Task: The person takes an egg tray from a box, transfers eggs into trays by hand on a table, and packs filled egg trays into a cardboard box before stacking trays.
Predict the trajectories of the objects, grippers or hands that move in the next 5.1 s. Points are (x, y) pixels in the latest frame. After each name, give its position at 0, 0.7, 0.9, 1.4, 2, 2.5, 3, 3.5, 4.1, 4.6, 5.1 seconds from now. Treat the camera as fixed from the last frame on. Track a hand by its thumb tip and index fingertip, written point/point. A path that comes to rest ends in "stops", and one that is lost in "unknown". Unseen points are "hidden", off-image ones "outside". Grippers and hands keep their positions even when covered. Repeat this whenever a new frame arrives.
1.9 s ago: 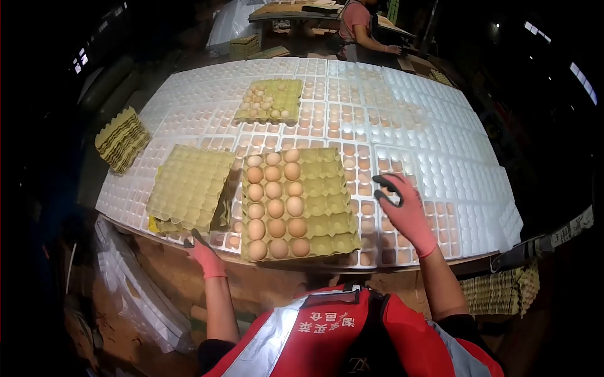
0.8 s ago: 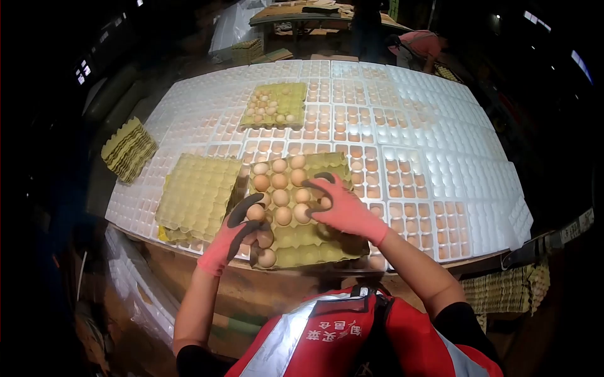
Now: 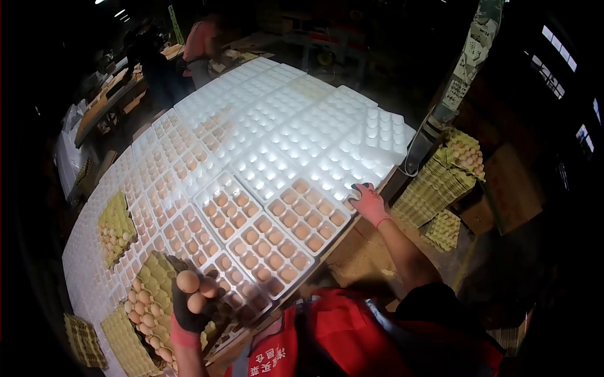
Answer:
handful of eggs: (196, 289) (321, 186) hidden hidden hidden hidden hidden hidden hidden hidden hidden
handful of eggs: hidden hidden hidden (141, 303) (137, 325) (127, 316) (107, 314) (135, 272) (179, 183) (195, 171) hidden
handful of eggs: hidden hidden hidden hidden (135, 298) (126, 288) (121, 286) (161, 194) hidden hidden hidden
left hand: (184, 286)/(198, 280) (335, 186)/(332, 167) (328, 172)/(323, 156) (159, 303)/(148, 288) (144, 325)/(137, 317) (136, 320)/(124, 305) (94, 318)/(103, 305) (122, 272)/(136, 273) (191, 187)/(185, 181) (200, 172)/(190, 166) (227, 242)/(215, 227)
right hand: (350, 203)/(356, 189) (354, 178)/(351, 168) (350, 172)/(348, 161) (234, 222)/(222, 215) (142, 304)/(134, 294) (128, 287)/(121, 276) (122, 283)/(121, 275) (164, 200)/(158, 194) (229, 171)/(224, 159) (249, 170)/(245, 162) (191, 189)/(186, 181)

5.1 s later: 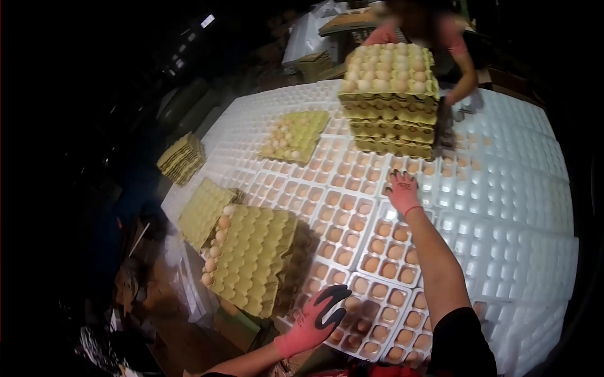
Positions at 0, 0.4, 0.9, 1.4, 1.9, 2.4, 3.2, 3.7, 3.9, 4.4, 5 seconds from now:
yellow-green pulp egg tray: (247, 256) (247, 256) (247, 256) (247, 256) (247, 256) (247, 256) (247, 256) (247, 256) (247, 256) (247, 256) (186, 193)
handful of eggs: (225, 222) (225, 222) (212, 209) (214, 196) (268, 187) (425, 182) hidden hidden hidden hidden hidden
handful of eggs: (212, 259) (212, 259) (211, 264) (215, 257) (214, 255) (257, 242) (389, 217) hidden hidden hidden hidden
egg: hidden hidden hidden hidden hidden hidden hidden (210, 249) (201, 246) (410, 235) hidden
left hand: (339, 310)/(347, 290) (194, 301)/(190, 287) (198, 286)/(200, 276) (197, 273)/(197, 261) (202, 273)/(201, 261) (245, 228)/(263, 240) (399, 230)/(393, 212) (211, 263)/(214, 245) (196, 253)/(193, 240) (234, 257)/(225, 231) (176, 239)/(169, 237)
right hand: (388, 190)/(391, 178) (330, 189)/(328, 177) (211, 225)/(203, 214) (210, 212)/(209, 196) (261, 177)/(267, 184) (419, 185)/(424, 171) (438, 257)/(444, 242) (311, 254)/(308, 234) (290, 279)/(288, 254) (404, 241)/(407, 226) (311, 255)/(308, 240)

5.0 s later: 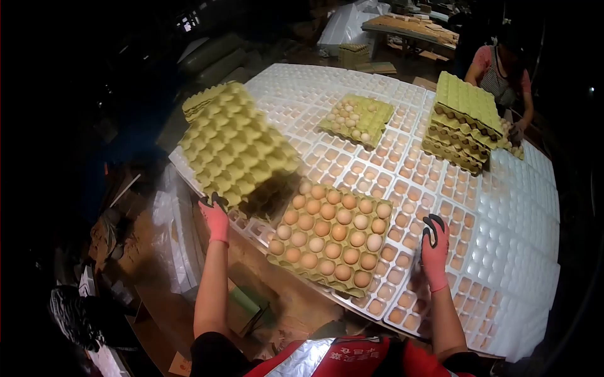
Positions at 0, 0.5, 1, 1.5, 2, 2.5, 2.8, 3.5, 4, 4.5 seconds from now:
yellow-green pulp egg tray: (236, 146) (244, 170) stops
yellow-green pulp egg tray: (330, 234) (339, 232) (428, 277) (427, 285) stops
handful of eggs: hidden hidden hidden (443, 322) (479, 280) (489, 260) (486, 266) (486, 266) hidden hidden
handful of eggs: hidden hidden hidden (440, 316) (448, 306) (484, 264) (487, 246) hidden hidden hidden
handful of eggs: hidden hidden hidden hidden hidden hidden hidden (476, 271) (485, 278) (509, 267)
handful of eggs: hidden hidden hidden hidden hidden hidden hidden (463, 273) (467, 255) (502, 244)
left hand: (213, 200)/(202, 195) (286, 230)/(284, 231) (376, 272)/(376, 253) (431, 333)/(446, 320) (444, 321)/(453, 306) (485, 274)/(489, 266) (490, 256)/(495, 242) (467, 285)/(470, 277) (461, 272)/(472, 260) (502, 252)/(506, 242)
right hand: (427, 233)/(428, 220) (361, 263)/(392, 248) (457, 309)/(470, 297) (454, 335)/(463, 319) (493, 290)/(494, 282) (503, 267)/(505, 261) (484, 300)/(492, 287) (467, 289)/(473, 276) (483, 286)/(491, 273) (508, 267)/(511, 260)

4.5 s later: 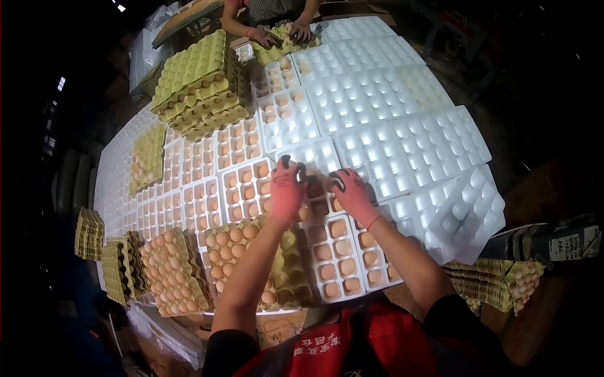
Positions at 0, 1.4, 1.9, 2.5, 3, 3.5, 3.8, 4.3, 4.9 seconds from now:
handful of eggs: hidden (258, 303) (242, 285) (245, 255) (286, 155) (271, 121) (270, 134) hidden hidden
handful of eggs: hidden (249, 224) (252, 235) (328, 153) hidden hidden hidden hidden hidden
left hand: (305, 182)/(301, 167) (260, 307)/(252, 300) (238, 292)/(239, 277) (253, 274)/(254, 260) (288, 159)/(280, 155) (281, 121)/(274, 112) (279, 139)/(273, 129) (252, 311)/(249, 299) (234, 309)/(233, 296)
right hand: (336, 186)/(335, 176) (248, 231)/(245, 221) (258, 250)/(251, 237) (321, 160)/(322, 144) (322, 150)/(320, 133) (331, 147)/(331, 133) (330, 149)/(328, 134) (271, 226)/(262, 216) (243, 281)/(242, 268)

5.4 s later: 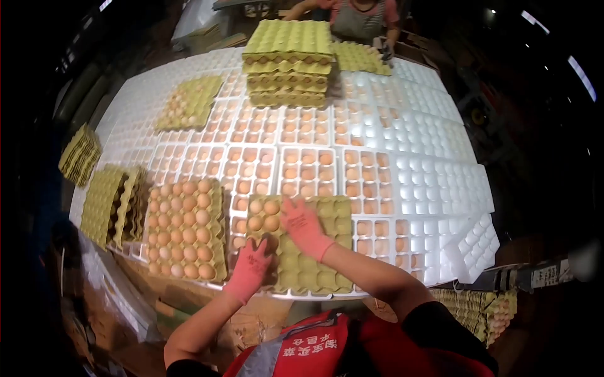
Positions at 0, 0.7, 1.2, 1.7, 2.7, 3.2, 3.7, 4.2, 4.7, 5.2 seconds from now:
handful of eggs: (262, 245) (328, 206) (355, 121) (402, 128) hidden hidden hidden hidden hidden hidden
handful of eggs: (291, 207) (377, 123) hidden hidden hidden hidden hidden hidden hidden hidden
handful of eggs: hidden hidden hidden hidden (296, 196) (282, 191) (350, 176) (421, 152) hidden hidden
handful of eggs: hidden hidden hidden hidden (253, 250) (243, 263) (243, 247) (281, 222) (408, 133) (430, 155)
left hand: (265, 270)/(269, 257) (324, 198)/(331, 203) (360, 130)/(360, 118) (408, 137)/(408, 127) (256, 257)/(250, 243) (245, 284)/(249, 272) (246, 271)/(249, 254) (282, 238)/(282, 230) (411, 146)/(412, 138) (435, 162)/(436, 150)
right hand: (291, 228)/(286, 213) (376, 124)/(378, 116) (420, 176)/(424, 166) (416, 177)/(420, 168) (290, 201)/(296, 188) (280, 202)/(279, 187) (349, 175)/(349, 178) (419, 151)/(421, 144) (437, 151)/(435, 145) (462, 169)/(461, 161)

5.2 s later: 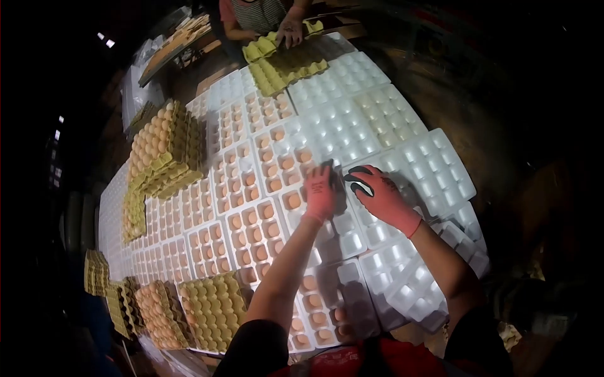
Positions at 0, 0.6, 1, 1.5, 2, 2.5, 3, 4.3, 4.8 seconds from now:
yellow-green pulp egg tray: (215, 311) (215, 311) (215, 311) (215, 311) (215, 311) (215, 311) (216, 318) (115, 315) (115, 315)
yellow-green pulp egg tray: (160, 316) (160, 316) (160, 316) (160, 316) (160, 316) (160, 316) (160, 316) (184, 327) (215, 320)
white foam egg tray: (432, 281) (432, 281) (432, 281) (432, 281) (432, 281) (440, 273) (335, 227) (221, 217) (221, 217)
handful of eggs: hidden (181, 322) (170, 328) (176, 307) (236, 293) (301, 258) hidden hidden hidden
handful of eggs: hidden (180, 301) (176, 296) (171, 289) (325, 236) hidden hidden hidden hidden
left hand: (333, 181)/(329, 163) (193, 330)/(187, 318) (171, 328)/(170, 321) (186, 314)/(181, 304) (231, 297)/(237, 285) (318, 269)/(309, 250) (231, 350)/(220, 341) (168, 340)/(166, 332) (188, 320)/(191, 312)
right hand: (357, 190)/(353, 176) (211, 302)/(202, 294) (187, 304)/(185, 302) (180, 296)/(171, 284) (317, 243)/(321, 226) (460, 283)/(484, 269) (365, 226)/(375, 194) (205, 341)/(218, 330) (244, 330)/(257, 319)

